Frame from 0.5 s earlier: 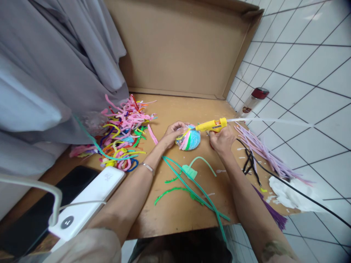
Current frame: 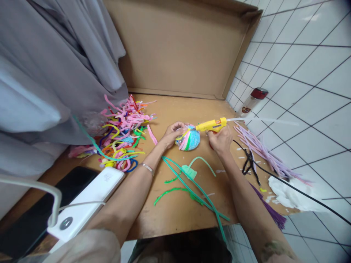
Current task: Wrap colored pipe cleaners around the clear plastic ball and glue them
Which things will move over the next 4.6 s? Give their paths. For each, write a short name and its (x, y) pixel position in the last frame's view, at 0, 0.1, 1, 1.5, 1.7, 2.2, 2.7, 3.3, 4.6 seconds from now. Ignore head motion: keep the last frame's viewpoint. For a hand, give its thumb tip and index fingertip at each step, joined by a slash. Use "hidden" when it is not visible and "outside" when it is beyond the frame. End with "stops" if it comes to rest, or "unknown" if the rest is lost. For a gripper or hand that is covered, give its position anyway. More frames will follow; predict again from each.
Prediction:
yellow hot glue gun: (213, 126) (215, 125) (227, 136) stops
left hand: (188, 130)/(183, 130) (187, 130)/(183, 130) (190, 131)/(184, 130) (190, 131)/(185, 130) (190, 131)/(185, 130) (190, 131)/(185, 130) (189, 131)/(189, 129) (192, 133)/(191, 132) (184, 122)/(192, 131)
right hand: (210, 131)/(214, 127) (211, 130)/(215, 125) (211, 129)/(206, 124) (198, 134)/(190, 133) (198, 134)/(191, 133) (197, 136)/(189, 134) (197, 136)/(190, 134) (197, 135)/(191, 133) (193, 137)/(192, 133)

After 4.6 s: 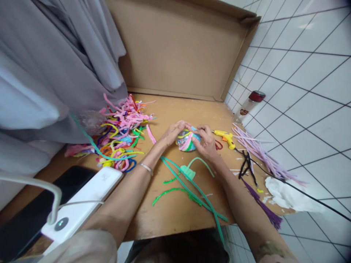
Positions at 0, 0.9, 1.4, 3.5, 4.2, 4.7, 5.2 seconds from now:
plastic ball wrapped in colored pipe cleaners: (188, 139) (188, 140) (188, 139) (192, 132) stops
left hand: (184, 123)/(191, 132) (187, 126)/(192, 133) (189, 130)/(192, 133) (192, 146)/(187, 124) (194, 142)/(185, 126) stops
right hand: (193, 138)/(191, 134) (192, 138)/(191, 135) (198, 133)/(197, 130) (191, 139)/(201, 122) (192, 137)/(201, 123) (191, 139)/(198, 122) (190, 139)/(198, 123)

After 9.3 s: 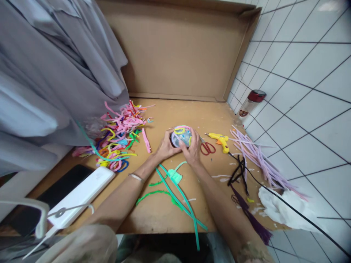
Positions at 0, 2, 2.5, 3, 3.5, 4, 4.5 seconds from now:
plastic ball wrapped in colored pipe cleaners: (182, 137) (181, 135) (181, 133) (180, 133) (177, 128) (178, 129) (175, 132)
long teal pipe cleaner: (185, 198) (185, 198) (185, 198) (185, 198) (188, 209) (179, 197) (183, 194)
mint green woven pipe cleaner piece with tail: (175, 176) (175, 176) (175, 176) (175, 176) (179, 175) (184, 174) (179, 170)
short green pipe cleaner: (156, 184) (156, 184) (156, 184) (156, 184) (156, 183) (168, 159) (165, 162)
left hand: (184, 149)/(175, 131) (185, 145)/(173, 129) (184, 145)/(172, 128) (184, 144)/(171, 127) (181, 139)/(166, 125) (183, 141)/(168, 124) (180, 143)/(165, 127)

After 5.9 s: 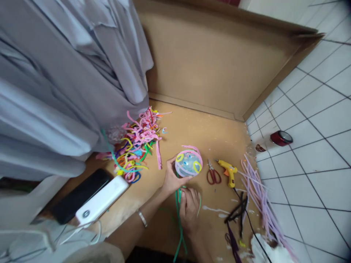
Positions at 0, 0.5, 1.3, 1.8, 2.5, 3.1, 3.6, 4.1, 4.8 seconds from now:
plastic ball wrapped in colored pipe cleaners: (188, 164) (186, 172) (191, 165) (201, 178) (227, 212) (261, 236) hidden hidden (225, 206)
left hand: (192, 177)/(177, 159) (191, 190)/(175, 164) (198, 193)/(172, 153) (206, 219)/(181, 164) outside/(207, 190) unknown
right hand: (185, 194)/(179, 191) (178, 208)/(172, 207) (211, 217)/(214, 196) unknown

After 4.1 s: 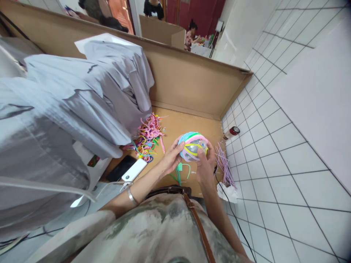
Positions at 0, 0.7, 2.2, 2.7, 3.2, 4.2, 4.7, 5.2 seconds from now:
left hand: (185, 142)/(189, 137) (176, 138)/(188, 139) (184, 141)/(193, 142) (185, 139)/(193, 139) (186, 137)/(193, 135) (187, 140)/(194, 138) (186, 144)/(193, 141) (183, 148)/(190, 145)
right hand: (199, 148)/(204, 142) (189, 152)/(202, 136) (190, 156)/(206, 140) (193, 159)/(210, 142) (170, 196)/(167, 189) (177, 190)/(171, 188) (182, 192)/(174, 189) (196, 170)/(196, 165)

